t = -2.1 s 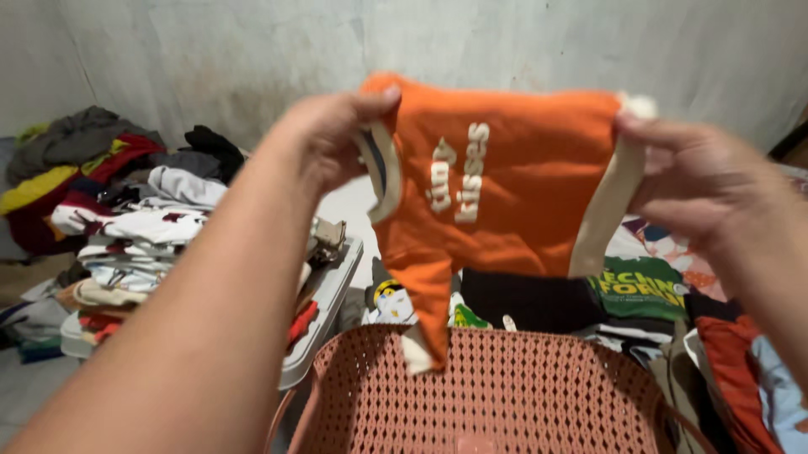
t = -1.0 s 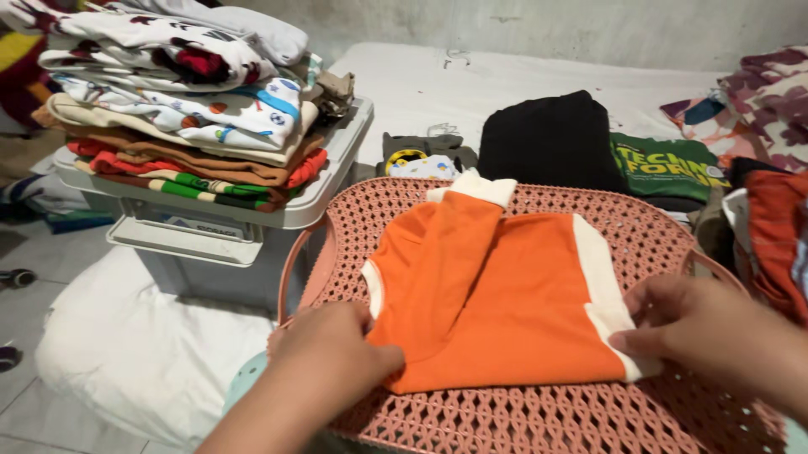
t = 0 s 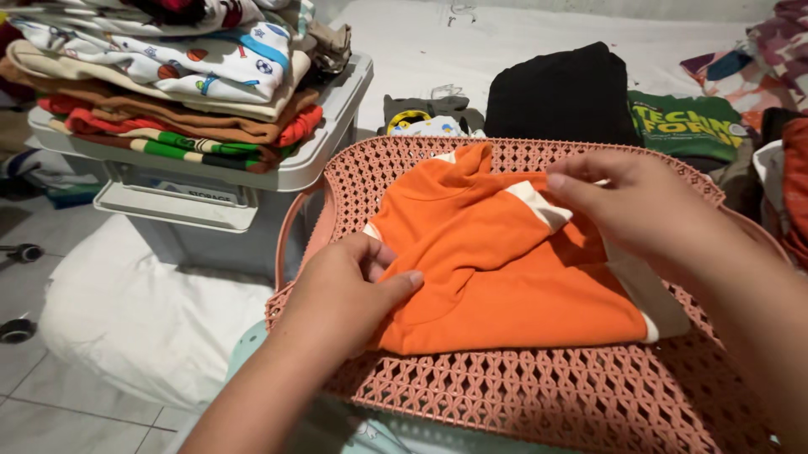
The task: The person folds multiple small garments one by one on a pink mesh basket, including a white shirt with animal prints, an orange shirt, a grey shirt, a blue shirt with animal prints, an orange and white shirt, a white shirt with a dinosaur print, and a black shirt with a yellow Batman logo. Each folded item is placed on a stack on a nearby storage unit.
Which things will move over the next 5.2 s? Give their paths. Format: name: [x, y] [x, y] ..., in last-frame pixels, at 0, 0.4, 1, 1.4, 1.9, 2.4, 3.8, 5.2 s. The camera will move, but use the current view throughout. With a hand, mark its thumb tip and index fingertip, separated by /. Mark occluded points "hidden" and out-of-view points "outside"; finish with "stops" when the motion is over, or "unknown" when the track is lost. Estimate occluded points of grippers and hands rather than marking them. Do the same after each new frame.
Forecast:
orange 'tiny kisses' shirt: [505, 262] [506, 261] [507, 252] [507, 262] [506, 250] [499, 279] [494, 292] [470, 250]
left hand: [416, 281]/[383, 272] [409, 300]/[373, 296] [413, 303]/[402, 311] [437, 141]/[414, 137] [439, 77]/[423, 74] [476, 249]/[469, 243] [586, 299]/[553, 230] [424, 264]/[419, 215]
right hand: [552, 190]/[549, 188] [534, 216]/[535, 211] [641, 275]/[624, 284] [610, 177]/[602, 152] [631, 176]/[639, 171] [548, 272]/[544, 229] [607, 275]/[652, 275] [541, 238]/[514, 217]

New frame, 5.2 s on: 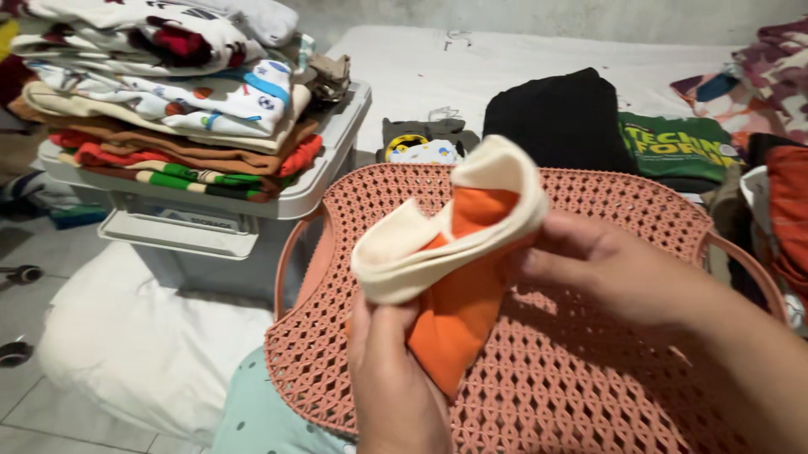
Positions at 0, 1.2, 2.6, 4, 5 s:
orange 'tiny kisses' shirt: [452, 277] [404, 284] [706, 256] [583, 154] [413, 188]
left hand: [405, 294]/[401, 244] [467, 336]/[426, 246] [634, 210]/[668, 241] [567, 178]/[608, 193] [371, 103]/[417, 112]
right hand: [521, 263]/[496, 242] [486, 274]/[472, 263] [736, 225]/[690, 243] [605, 204]/[594, 134] [465, 282]/[386, 151]

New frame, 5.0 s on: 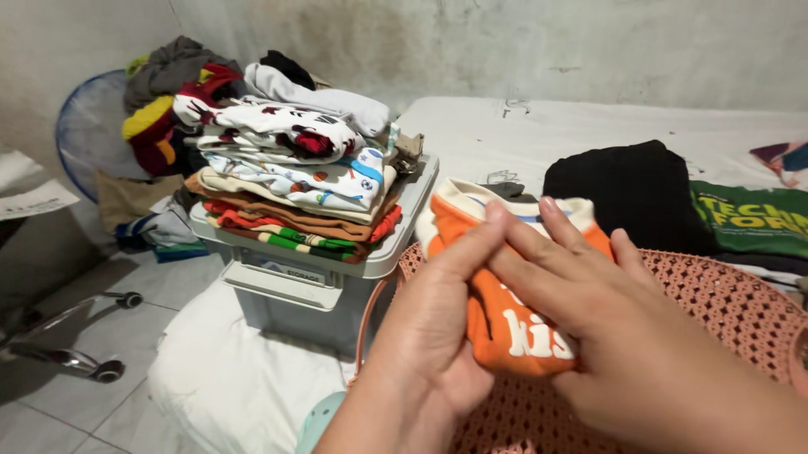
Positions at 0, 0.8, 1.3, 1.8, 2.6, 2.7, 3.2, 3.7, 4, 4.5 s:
orange 'tiny kisses' shirt: [524, 277] [529, 147] [444, 70] [387, 112] [386, 122] stops
white baby hat with blue and yellow prints: [487, 222] [487, 222] [487, 222] [487, 222] [487, 222] [487, 222] [504, 233] [520, 162] [569, 107] [726, 191]
left hand: [489, 208]/[520, 211] [460, 124]/[484, 125] [377, 132]/[375, 107] [369, 128]/[370, 122] [465, 118]/[469, 110] [482, 154]/[481, 153] [482, 255]/[481, 247] [513, 186]/[504, 181] [514, 101]/[518, 121] [680, 151]/[676, 141]
right hand: [555, 356]/[491, 239] [576, 147]/[537, 145] [470, 62]/[465, 61] [392, 128]/[394, 140] [490, 135]/[499, 140] [505, 168]/[509, 174] [525, 260]/[512, 253] [532, 131]/[526, 136] [607, 84]/[598, 70] [716, 159]/[706, 175]

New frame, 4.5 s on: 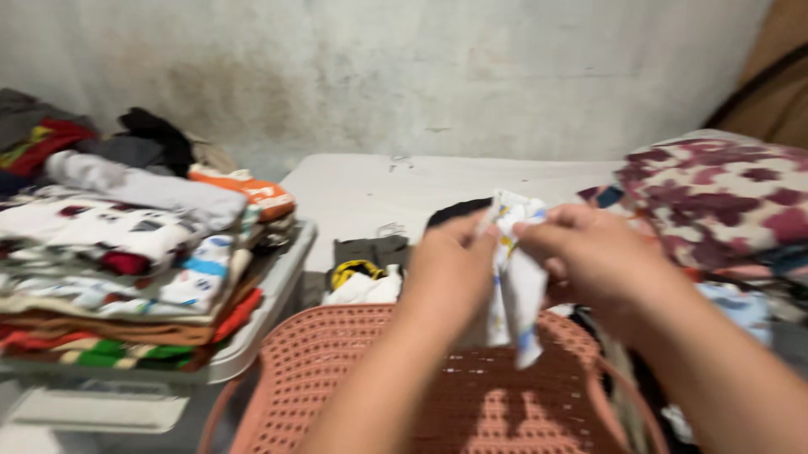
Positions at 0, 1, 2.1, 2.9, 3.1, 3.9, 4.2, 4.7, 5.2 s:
white baby hat with blue and yellow prints: [511, 271] outside hidden hidden hidden hidden hidden hidden hidden
white dinosaur print shirt: [366, 290] [366, 290] [366, 290] [367, 290] [367, 283] [448, 189] [493, 214] [454, 314] [451, 414]
left hand: [491, 225]/[494, 212] outside [658, 297]/[650, 298] [340, 280]/[344, 274] [346, 286]/[346, 280] [400, 174]/[401, 157] [395, 157]/[405, 152] [362, 288]/[378, 282] [312, 375]/[319, 368]
right hand: [522, 229]/[520, 241] outside [740, 279]/[772, 259] [401, 318]/[393, 305] [398, 333]/[391, 327] [456, 120]/[428, 107] [528, 168]/[520, 145] [519, 406]/[483, 381] [447, 428]/[452, 424]

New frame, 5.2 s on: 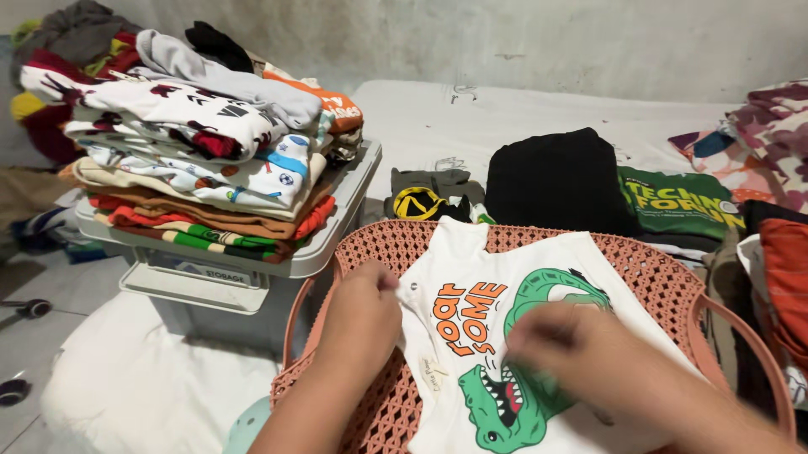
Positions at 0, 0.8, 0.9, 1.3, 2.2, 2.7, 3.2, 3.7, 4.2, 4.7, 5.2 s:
white dinosaur print shirt: [530, 340] [532, 341] [533, 325] [544, 122] [525, 288] [523, 298] [541, 301] [537, 294] [543, 323] [530, 336] [510, 328]
left hand: [388, 293]/[393, 288] [420, 274]/[405, 294] [420, 257]/[410, 272] [403, 63]/[405, 79] [431, 308]/[413, 326] [434, 346]/[408, 334] [465, 222]/[440, 216] [483, 204]/[474, 203] [472, 291]/[481, 282] [588, 379]/[539, 288] [634, 328]/[610, 297]
right hand: [523, 354]/[525, 352] [586, 283]/[596, 295] [584, 259]/[587, 276] [670, 90]/[666, 103] [625, 312]/[645, 321] [627, 353]/[663, 334] [613, 260]/[614, 240] [616, 261]/[620, 249] [638, 320]/[640, 286] [647, 360]/[653, 326] [669, 345]/[660, 319]

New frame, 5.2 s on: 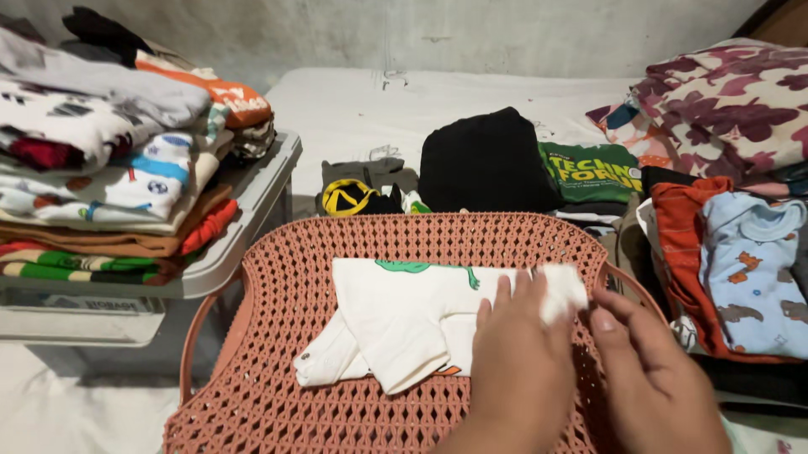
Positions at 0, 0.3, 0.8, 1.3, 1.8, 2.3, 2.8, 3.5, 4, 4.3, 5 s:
white dinosaur print shirt: [442, 322] [416, 305] [409, 334] [407, 296] [427, 284] [417, 249] [325, 95] [199, 66] [186, 70] [229, 79] [229, 79]
left hand: [564, 308]/[543, 277] [401, 286]/[426, 264] [397, 338]/[398, 355] [350, 257]/[391, 247] [357, 235]/[396, 208] [311, 208]/[364, 193] [197, 29]/[185, 25] [190, 98]/[185, 80] [187, 102]/[189, 84] [191, 109]/[191, 91] [190, 111]/[190, 92]
right hand: [598, 321]/[590, 294] [471, 340]/[469, 288] [448, 339]/[474, 320] [462, 418]/[462, 350] [513, 286]/[445, 253] [479, 239]/[427, 216] [370, 64]/[326, 62] [228, 64]/[242, 37] [201, 67]/[204, 56] [346, 78]/[352, 83] [409, 223]/[403, 215]

